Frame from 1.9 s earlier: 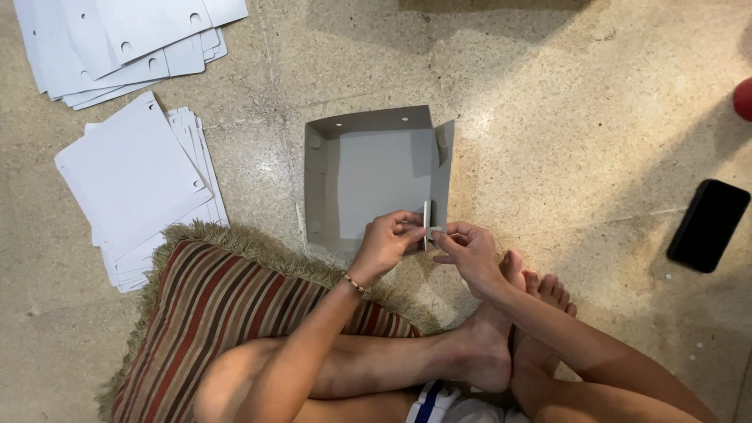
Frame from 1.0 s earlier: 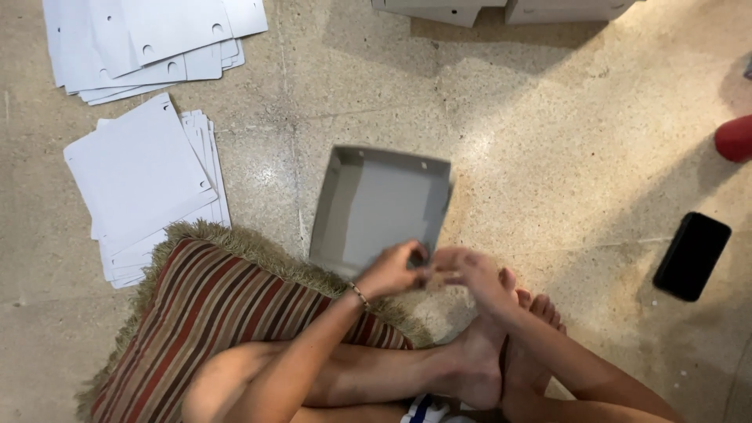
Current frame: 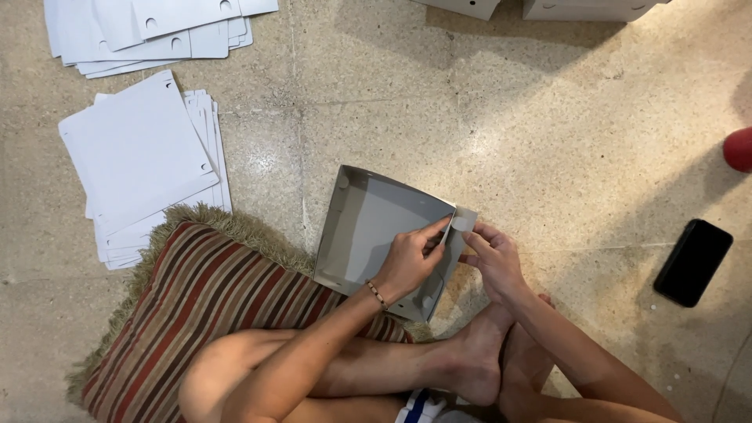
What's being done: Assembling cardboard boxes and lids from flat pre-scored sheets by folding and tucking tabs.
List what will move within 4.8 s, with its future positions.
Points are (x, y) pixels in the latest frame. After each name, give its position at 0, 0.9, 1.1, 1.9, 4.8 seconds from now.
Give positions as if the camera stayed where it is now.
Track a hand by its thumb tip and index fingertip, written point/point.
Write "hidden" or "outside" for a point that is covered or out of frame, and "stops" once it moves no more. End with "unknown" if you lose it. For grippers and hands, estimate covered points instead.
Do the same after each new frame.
gray cardboard box base: (388, 241) (386, 241) (386, 241) (381, 241) (544, 201)
white and gray cardboard lid: (137, 148) (137, 148) (137, 148) (137, 148) (55, 149)
left hand: (439, 245)/(449, 216) (441, 249)/(448, 212) (445, 250)/(449, 213) (440, 260)/(452, 217) (413, 253)/(406, 257)
right hand: (462, 233)/(457, 226) (460, 234)/(454, 222) (457, 234)/(453, 222) (445, 262)/(453, 223) (136, 141)/(175, 157)

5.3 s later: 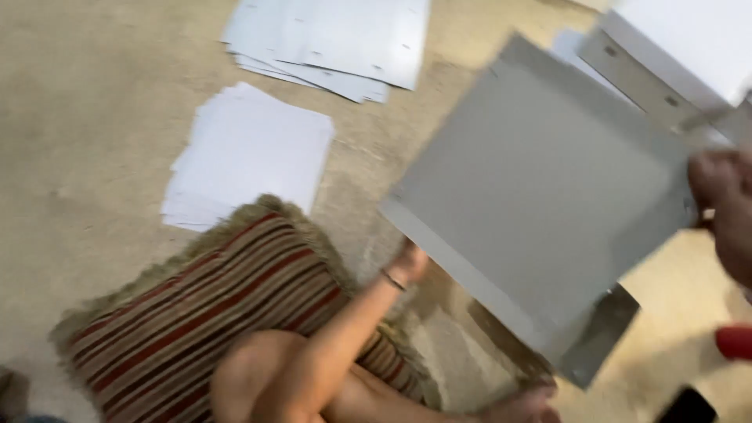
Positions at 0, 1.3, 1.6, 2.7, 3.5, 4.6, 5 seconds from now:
white and gray cardboard lid: (541, 200) (623, 297) (648, 300) (730, 409) (675, 373) (618, 383) (641, 392)
left hand: (448, 255)/(455, 235) (571, 370)/(538, 371) (589, 340)/(563, 315) (632, 387)/(631, 375) (564, 334)/(560, 334) (563, 319)/(557, 322) (554, 309)/(547, 315)
right hand: (700, 163)/(701, 193) (603, 353)/(602, 351) (572, 363)/(566, 344) outside/(641, 387) (616, 343)/(597, 338) (601, 371)/(596, 366) (614, 365)/(604, 363)

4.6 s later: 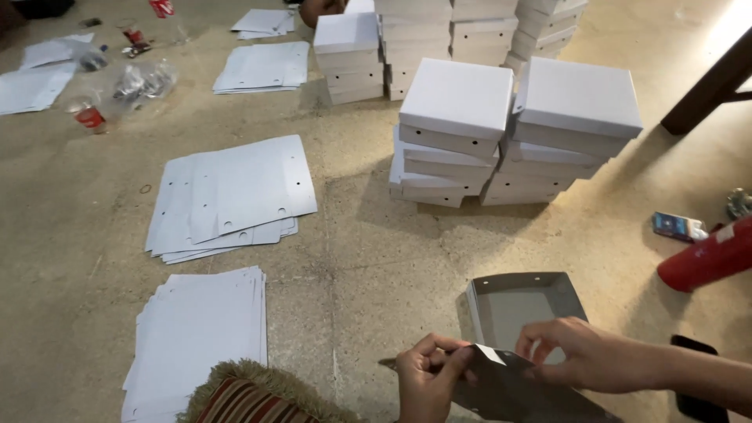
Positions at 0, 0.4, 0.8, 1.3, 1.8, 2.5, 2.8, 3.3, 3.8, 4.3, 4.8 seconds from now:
white and gray cardboard lid: (505, 382) (510, 385) (497, 378) (492, 374) (486, 362) (472, 368) (468, 363) (465, 367) stops
left hand: (472, 346)/(472, 351) (460, 342)/(461, 349) (480, 359)/(460, 340) (471, 352)/(461, 334) (473, 368)/(460, 356) (478, 373)/(462, 361) (477, 368)/(464, 360) (478, 369)/(461, 370) (475, 365)/(462, 371) (475, 368)/(459, 368) (474, 371)/(459, 370)
right hand: (525, 375)/(522, 372) (524, 364)/(518, 366) (502, 356)/(501, 361) (505, 337)/(502, 348) (492, 354)/(483, 357) (491, 362)/(481, 367) stops

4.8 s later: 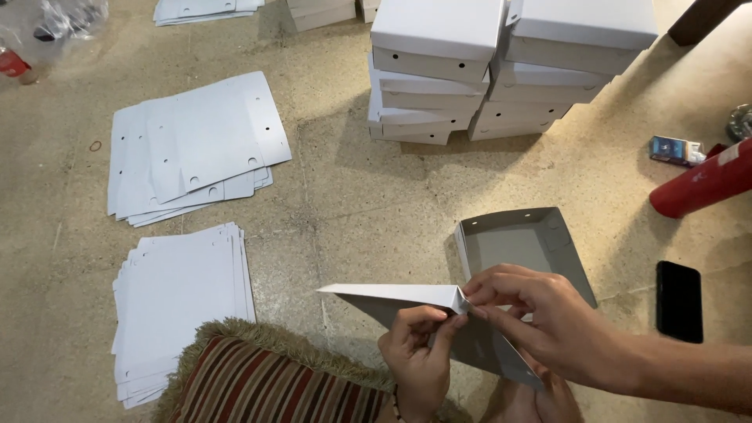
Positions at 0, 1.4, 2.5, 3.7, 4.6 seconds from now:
white and gray cardboard lid: (452, 320) (436, 318) (424, 306) (435, 285) (424, 301)
left hand: (460, 318)/(444, 318) (370, 283)/(375, 278) (497, 320)/(470, 300) (497, 326)/(474, 303) (496, 339)/(473, 304)
right hand: (477, 309)/(466, 315) (476, 401)/(442, 300) (491, 315)/(464, 296) (484, 301)/(481, 308) (486, 330)/(494, 331)

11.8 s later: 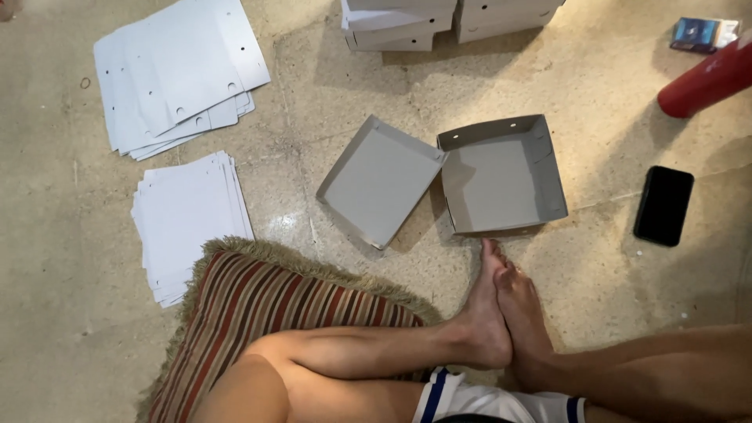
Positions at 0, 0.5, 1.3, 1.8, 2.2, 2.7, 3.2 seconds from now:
white and gray cardboard lid: (381, 181) (381, 181) (381, 181) (380, 184) (380, 181) (411, 152) (433, 212)
left hand: (481, 244)/(525, 264) (459, 270)/(485, 253) (477, 242)/(522, 274) (343, 208)/(310, 209) (346, 223)/(317, 203) (360, 212)/(363, 238) (403, 199)/(389, 182)

